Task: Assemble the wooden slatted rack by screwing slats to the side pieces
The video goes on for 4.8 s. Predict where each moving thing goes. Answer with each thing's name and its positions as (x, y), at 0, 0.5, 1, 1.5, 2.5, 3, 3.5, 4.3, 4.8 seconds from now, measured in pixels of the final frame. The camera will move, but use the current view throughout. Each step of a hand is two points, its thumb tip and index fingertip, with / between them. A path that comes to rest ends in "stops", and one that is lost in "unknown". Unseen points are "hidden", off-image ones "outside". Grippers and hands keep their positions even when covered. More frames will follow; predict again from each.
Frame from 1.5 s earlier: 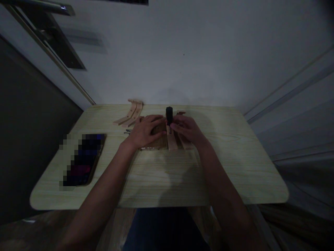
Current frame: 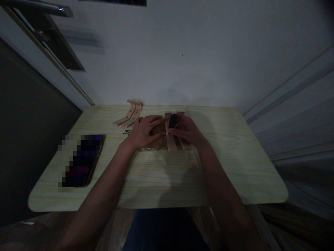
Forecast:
black-handled screwdriver: (172, 123) (173, 118) (174, 125) (177, 119) (173, 120) (173, 122) (177, 122) (175, 116) (178, 119)
right hand: (167, 132)/(171, 126) (169, 125)/(166, 125) (167, 135)/(170, 127) (171, 126)/(166, 124) (169, 130)/(168, 119) (167, 131)/(169, 126) (167, 132)/(173, 126) (172, 126)/(170, 111) (170, 129)/(171, 115)

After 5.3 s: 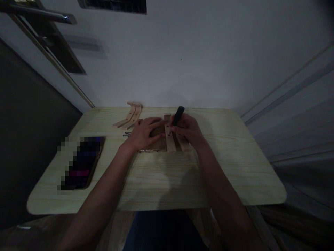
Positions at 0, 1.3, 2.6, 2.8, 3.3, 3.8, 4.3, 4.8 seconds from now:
black-handled screwdriver: (177, 118) (176, 123) (175, 121) (178, 122) (175, 118) (174, 122) (169, 123) (171, 121)
left hand: (165, 135)/(166, 123) (164, 135)/(166, 123) (165, 135)/(166, 122) (165, 135)/(166, 122) (165, 134)/(167, 122) (165, 133)/(167, 122) (162, 129)/(164, 123) (174, 122)/(169, 116)
right hand: (170, 129)/(171, 121) (168, 132)/(171, 126) (170, 131)/(170, 118) (168, 132)/(170, 120) (174, 123)/(169, 113) (176, 116)/(164, 107) (163, 122)/(164, 116) (181, 121)/(168, 110)

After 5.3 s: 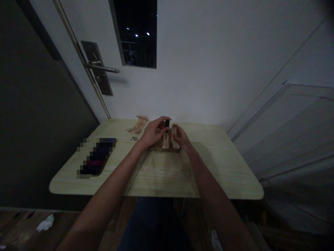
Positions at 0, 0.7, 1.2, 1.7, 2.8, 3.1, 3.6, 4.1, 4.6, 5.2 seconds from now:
right hand: (171, 134)/(171, 126) (171, 133)/(172, 126) (177, 127)/(176, 122) (185, 124)/(175, 124) (171, 134)/(174, 124) stops

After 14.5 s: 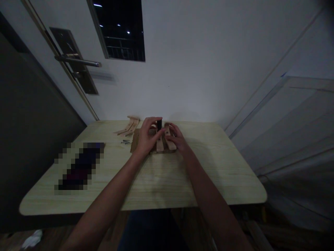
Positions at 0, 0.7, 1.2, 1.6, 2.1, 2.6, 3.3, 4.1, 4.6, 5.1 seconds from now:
left hand: (164, 129)/(162, 119) (167, 131)/(166, 123) (163, 129)/(162, 120) (166, 131)/(167, 123) (165, 130)/(164, 121) (162, 129)/(161, 115) (163, 129)/(162, 120) (162, 130)/(163, 120) (163, 129)/(162, 118) (165, 131)/(164, 121)

